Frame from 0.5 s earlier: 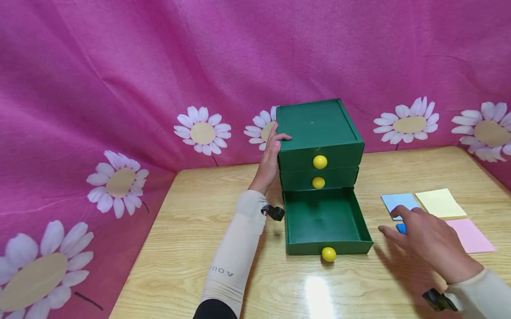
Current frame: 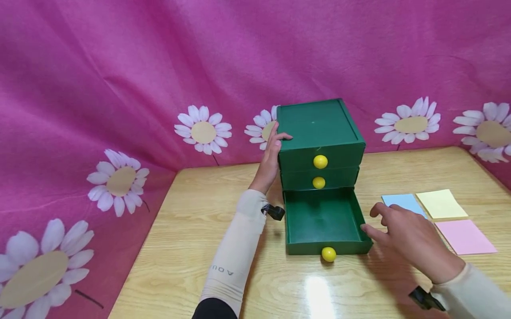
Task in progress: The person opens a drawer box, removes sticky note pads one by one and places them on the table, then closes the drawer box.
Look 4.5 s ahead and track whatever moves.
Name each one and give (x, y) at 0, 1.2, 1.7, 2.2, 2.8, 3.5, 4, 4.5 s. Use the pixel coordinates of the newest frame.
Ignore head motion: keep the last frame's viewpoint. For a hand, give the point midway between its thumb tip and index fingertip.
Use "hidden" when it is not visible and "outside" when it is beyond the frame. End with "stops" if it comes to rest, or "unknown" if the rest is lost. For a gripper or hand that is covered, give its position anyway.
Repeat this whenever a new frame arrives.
green plastic drawer with yellow knob: (327, 227) (325, 226) (325, 226) (325, 226) (323, 223) (322, 217) (320, 212) (319, 209)
right hand: (366, 221) (328, 249) (323, 254) (325, 257) (323, 251) (321, 241) (319, 230) (318, 225)

